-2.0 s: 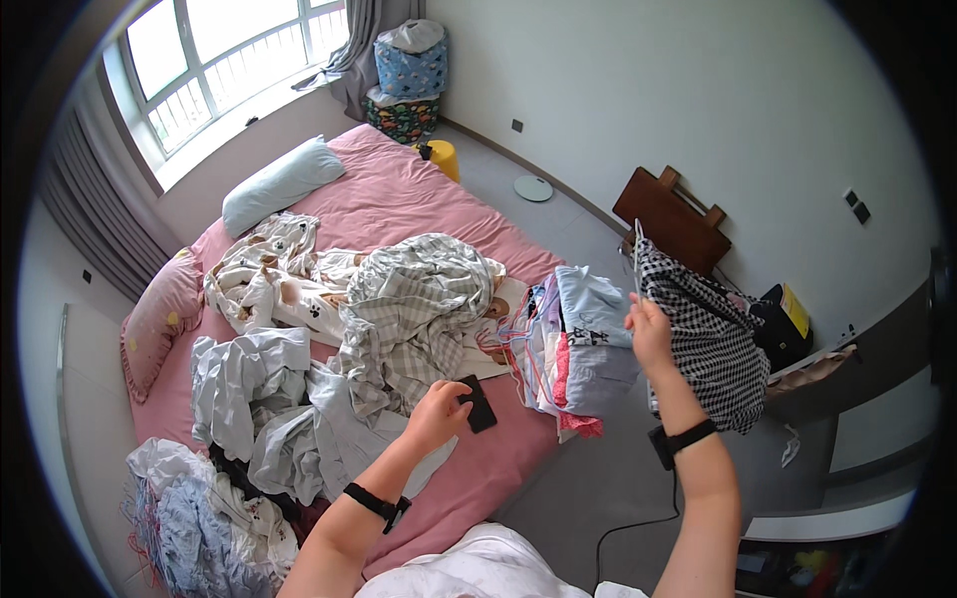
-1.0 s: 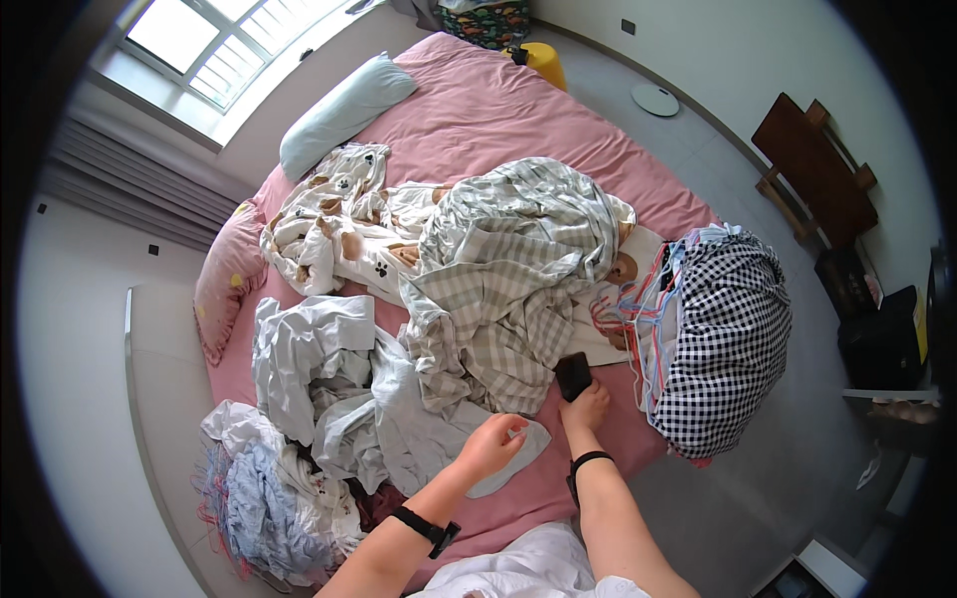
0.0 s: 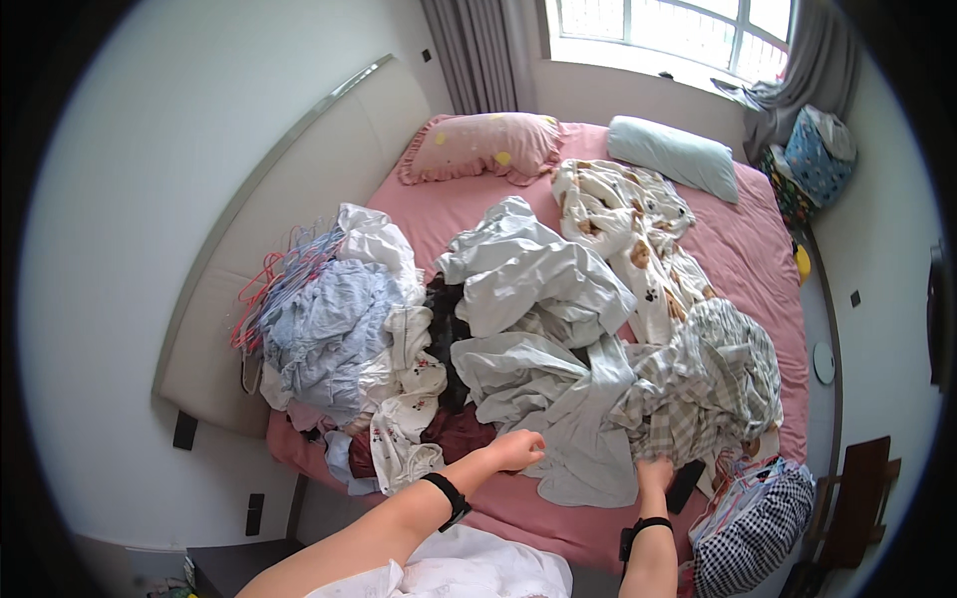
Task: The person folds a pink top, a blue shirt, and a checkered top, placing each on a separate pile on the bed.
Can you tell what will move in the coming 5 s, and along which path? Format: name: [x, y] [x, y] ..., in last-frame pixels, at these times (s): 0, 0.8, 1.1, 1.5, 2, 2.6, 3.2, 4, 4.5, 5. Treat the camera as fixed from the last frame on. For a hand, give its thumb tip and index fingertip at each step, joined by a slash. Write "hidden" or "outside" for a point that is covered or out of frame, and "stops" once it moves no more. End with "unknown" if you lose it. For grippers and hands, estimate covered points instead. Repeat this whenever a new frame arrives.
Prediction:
light blue top: [329, 336] [323, 324] [321, 343] [321, 345] [411, 395] [420, 393] [420, 396] [433, 409] [470, 414] [306, 295]
blue plastic hanger: hidden hidden hidden hidden hidden hidden [188, 232] [551, 414] [580, 460] [538, 372]
left hand: [541, 456]/[540, 448] [334, 365]/[319, 358] [368, 387]/[367, 377] [354, 387]/[374, 393] [335, 345]/[339, 349] [293, 314]/[290, 318] [157, 299]/[171, 316] [455, 458]/[461, 446] [431, 393]/[434, 395] [256, 325]/[274, 297]
right hand: [642, 461]/[662, 455] [432, 431]/[440, 422] [369, 374]/[390, 363] [372, 386]/[374, 380] [461, 414]/[476, 396] [458, 413]/[471, 397] [458, 420]/[475, 398] [532, 493]/[535, 470] [554, 545]/[548, 530] [534, 469]/[521, 461]

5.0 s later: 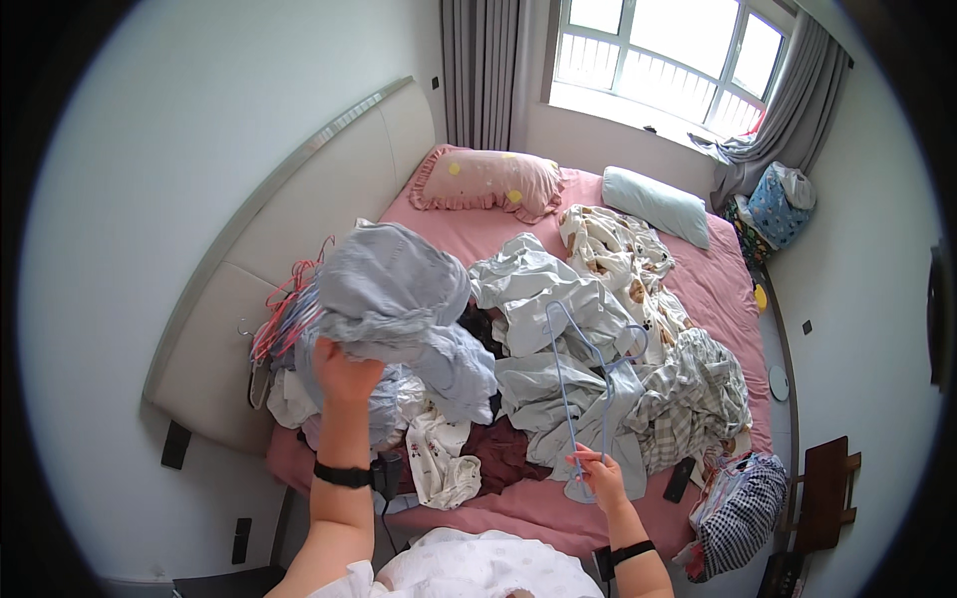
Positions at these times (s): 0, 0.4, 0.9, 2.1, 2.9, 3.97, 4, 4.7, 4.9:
light blue top: [401, 306] [393, 367] [445, 398] [550, 374] [529, 379] [561, 459] [563, 460] [461, 426] [431, 422]
blue plastic hanger: [586, 381] [552, 357] [539, 362] [580, 325] [549, 327] [564, 341] [570, 342] [461, 356] [424, 350]
left hand: [341, 332]/[365, 305] [387, 335]/[412, 325] [475, 374]/[464, 343] [547, 428]/[531, 402] [535, 417]/[540, 392] [518, 367]/[512, 379] [513, 361]/[510, 375] [417, 386]/[418, 381] [388, 373]/[387, 372]
right hand: [586, 462]/[576, 456] [572, 446]/[562, 444] [569, 439]/[549, 444] [587, 422]/[576, 443] [578, 421]/[568, 436] [619, 433]/[604, 438] [621, 433]/[605, 439] [542, 420]/[536, 433] [507, 409]/[500, 422]

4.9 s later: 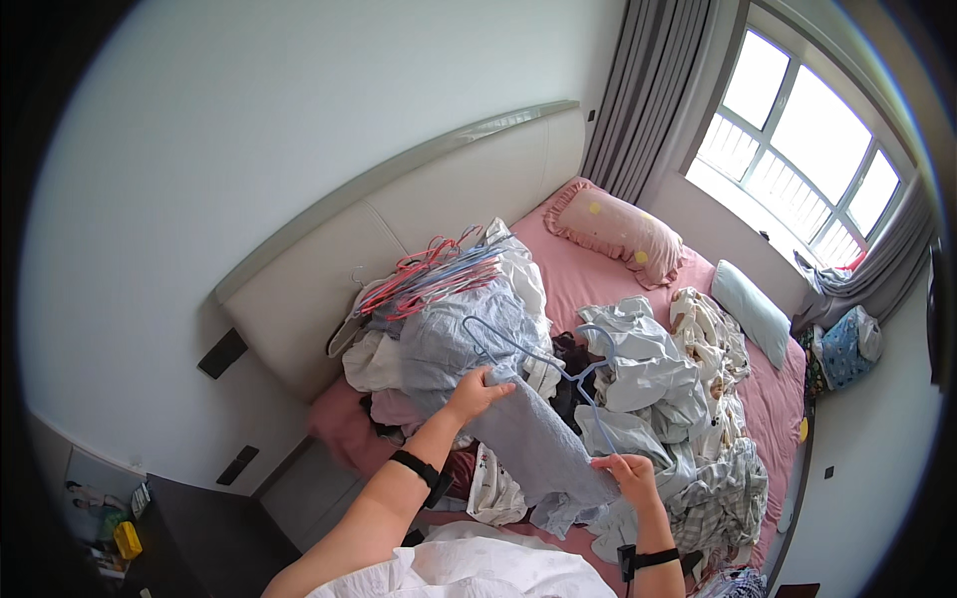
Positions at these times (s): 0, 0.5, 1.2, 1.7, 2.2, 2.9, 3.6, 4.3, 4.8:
light blue top: [541, 446] [548, 443] [599, 479] [600, 465] [609, 504] [627, 525] [636, 527] [673, 443] [676, 439]
blue plastic hanger: [556, 377] [543, 384] [624, 419] [632, 406] [644, 453] [652, 468] [664, 471] [702, 434] [711, 424]
light blue trousers: [456, 336] [456, 336] [478, 343] [503, 403] [488, 396] [519, 426] [542, 431] [604, 497] [589, 487]
left hand: [511, 384]/[507, 382] [484, 367]/[478, 361] [472, 355]/[457, 363] [491, 518]/[485, 509] [508, 411]/[498, 393] [575, 519]/[579, 516] [568, 497]/[568, 494] [605, 491]/[623, 484] [559, 489]/[585, 462]
right hand: [613, 457]/[599, 465] [599, 456]/[591, 461] [636, 495]/[624, 505] [647, 480]/[632, 489] [649, 529]/[634, 536] [656, 536]/[643, 543] [663, 536]/[653, 540] [668, 476]/[666, 467] [675, 470]/[673, 461]

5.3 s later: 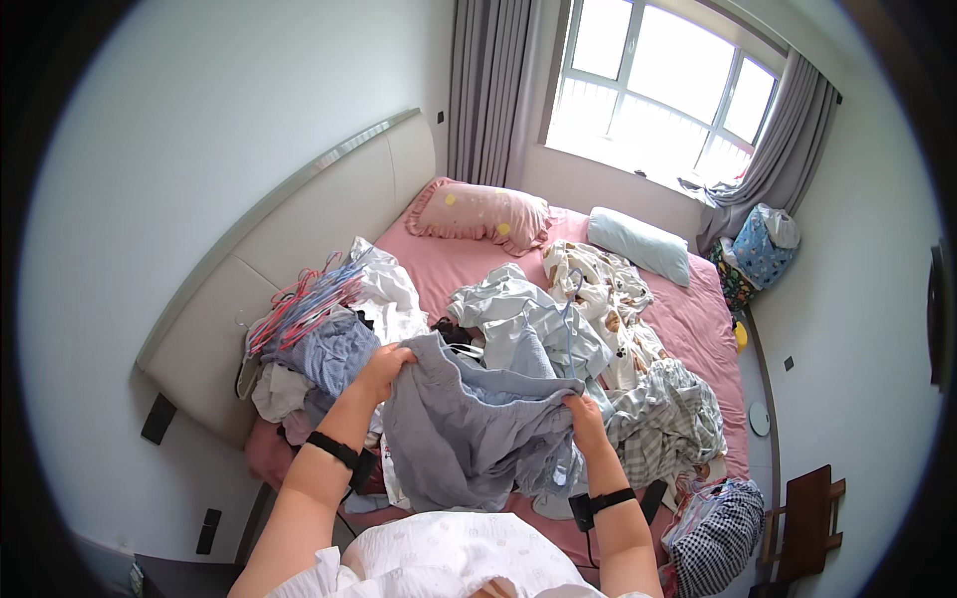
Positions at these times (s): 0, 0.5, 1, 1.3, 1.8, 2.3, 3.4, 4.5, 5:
light blue top: [531, 356] [569, 408] [542, 363] [525, 337] [524, 405] [446, 420] outside outside outside
blue plastic hanger: [571, 344] [596, 246] [545, 297] [512, 284] [522, 319] [449, 351] [212, 574] [250, 562] outside
light blue trousers: [471, 431] [474, 344] [477, 401] [466, 411] [467, 410] [259, 508] outside outside [297, 590]
left hand: [419, 353]/[427, 352] [421, 222]/[426, 233] [494, 364]/[481, 344] [499, 401]/[488, 352] [451, 383]/[449, 367] [162, 533]/[165, 497] outside unknown
right hand: [568, 397]/[560, 398] [595, 291]/[583, 298] [521, 333]/[520, 351] [490, 373]/[496, 370] [542, 396]/[535, 405] [494, 427]/[488, 442] outside [347, 574]/[376, 592] outside

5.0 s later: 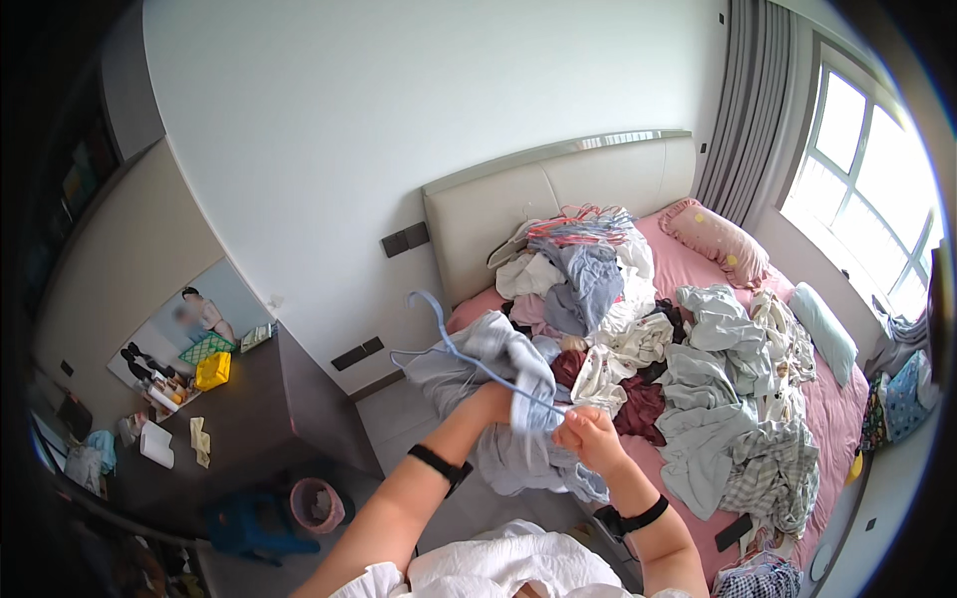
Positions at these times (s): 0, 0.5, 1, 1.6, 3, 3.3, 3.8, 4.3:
light blue top: [538, 404] [601, 470] [616, 472] [602, 469] [634, 483] [643, 463] [651, 426] [629, 443]
blue plastic hanger: [464, 362] [521, 356] [552, 350] [542, 361] [546, 362] [543, 365] [583, 387] [577, 402]
light blue trousers: [486, 389] [513, 433] [542, 424] [497, 434] [542, 438] [541, 433] [565, 442] [569, 448]
left hand: [539, 412]/[542, 397] [453, 392]/[435, 377] [506, 431]/[502, 417] [452, 392]/[467, 388] [490, 387]/[495, 383] [466, 379]/[455, 361] [502, 408]/[489, 413] [522, 442]/[504, 449]
right hand: [577, 409]/[585, 437] [625, 414]/[631, 435] [657, 419]/[658, 446] [639, 419]/[645, 444] [647, 423]/[661, 439] [658, 418]/[675, 434] [663, 407]/[674, 406] [577, 425]/[580, 419]

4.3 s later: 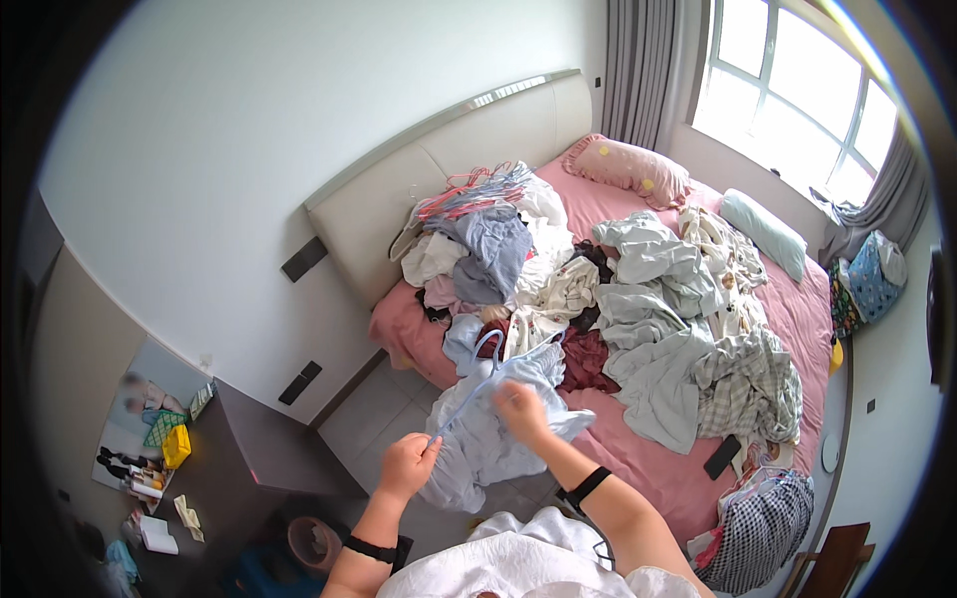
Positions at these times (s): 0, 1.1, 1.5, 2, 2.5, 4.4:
blue plastic hanger: [486, 384] [441, 406] [441, 410] [505, 441] [572, 469] [758, 482]
light blue trousers: [493, 434] [462, 450] [450, 441] [457, 420] [529, 501] [780, 530]
left hand: [441, 442]/[427, 453] [391, 482]/[379, 500] [382, 484]/[364, 501] [454, 482]/[442, 493] [469, 458]/[458, 456] [730, 484]/[726, 482]
right hand: [497, 406]/[500, 398] [510, 382]/[526, 377] [520, 356]/[528, 348] [495, 403]/[495, 385] [596, 493]/[609, 501] [735, 494]/[742, 499]

